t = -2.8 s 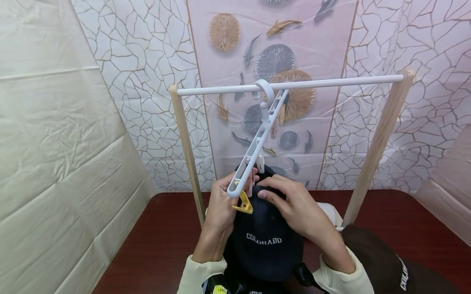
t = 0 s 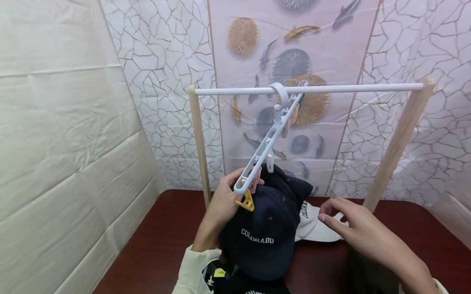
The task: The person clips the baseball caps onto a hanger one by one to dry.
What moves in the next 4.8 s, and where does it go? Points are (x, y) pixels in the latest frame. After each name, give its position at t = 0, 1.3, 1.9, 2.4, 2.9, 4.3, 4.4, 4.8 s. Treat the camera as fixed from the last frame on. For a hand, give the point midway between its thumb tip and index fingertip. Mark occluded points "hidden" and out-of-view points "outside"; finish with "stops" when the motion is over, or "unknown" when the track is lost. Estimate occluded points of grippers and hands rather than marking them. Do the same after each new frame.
white plastic clip hanger: (274, 133) (278, 130) (282, 128) stops
brown Colorado baseball cap: (369, 274) (381, 279) (383, 277) (382, 278) (384, 277) (363, 269) (357, 267) (347, 263)
left hand: (264, 175) (254, 173) (249, 187) (252, 192) (254, 192) (257, 196) stops
right hand: (321, 215) (352, 241) (360, 252) (359, 252) (362, 249) (345, 234) (343, 231) (339, 227)

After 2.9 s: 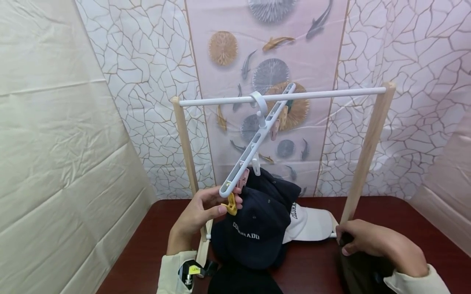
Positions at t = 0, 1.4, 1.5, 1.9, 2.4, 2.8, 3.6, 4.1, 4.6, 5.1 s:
brown Colorado baseball cap: (365, 271) (343, 264) (337, 263) (328, 259) (321, 262) (321, 261) (309, 256) (285, 259) (277, 261) (265, 256)
left hand: (238, 197) (241, 200) (242, 200) (243, 201) (244, 201) (245, 201) (247, 200) (248, 200) (246, 199) (245, 197)
right hand: (345, 246) (326, 232) (324, 229) (319, 226) (314, 232) (319, 230) (321, 230) (302, 237) (284, 240) (263, 226)

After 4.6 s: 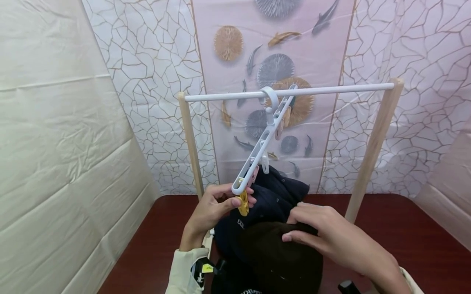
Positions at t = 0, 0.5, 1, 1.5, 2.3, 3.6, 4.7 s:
brown Colorado baseball cap: (282, 257) (270, 252) (268, 253) (267, 252) (266, 249) (262, 244) (263, 246)
right hand: (290, 237) (268, 222) (262, 222) (261, 217) (260, 213) stops

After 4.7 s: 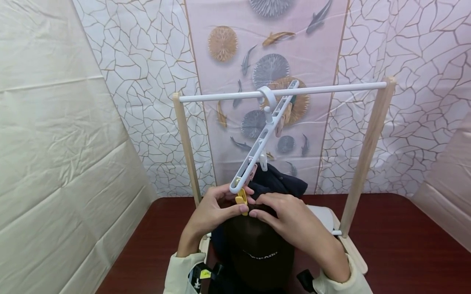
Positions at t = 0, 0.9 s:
right hand: (256, 211) (265, 203)

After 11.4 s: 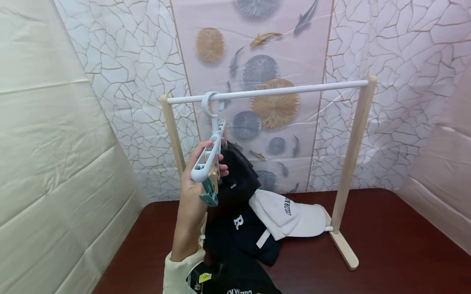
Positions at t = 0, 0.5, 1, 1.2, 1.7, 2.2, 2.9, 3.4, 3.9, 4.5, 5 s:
black Colorado baseball cap: (247, 279) (247, 279) (247, 279) (247, 279) (234, 279) (240, 271) (239, 267) (242, 266) (259, 256) (254, 247) (239, 226)
left hand: (220, 151) (220, 150) (209, 147) (211, 151) (216, 153) (221, 153) stops

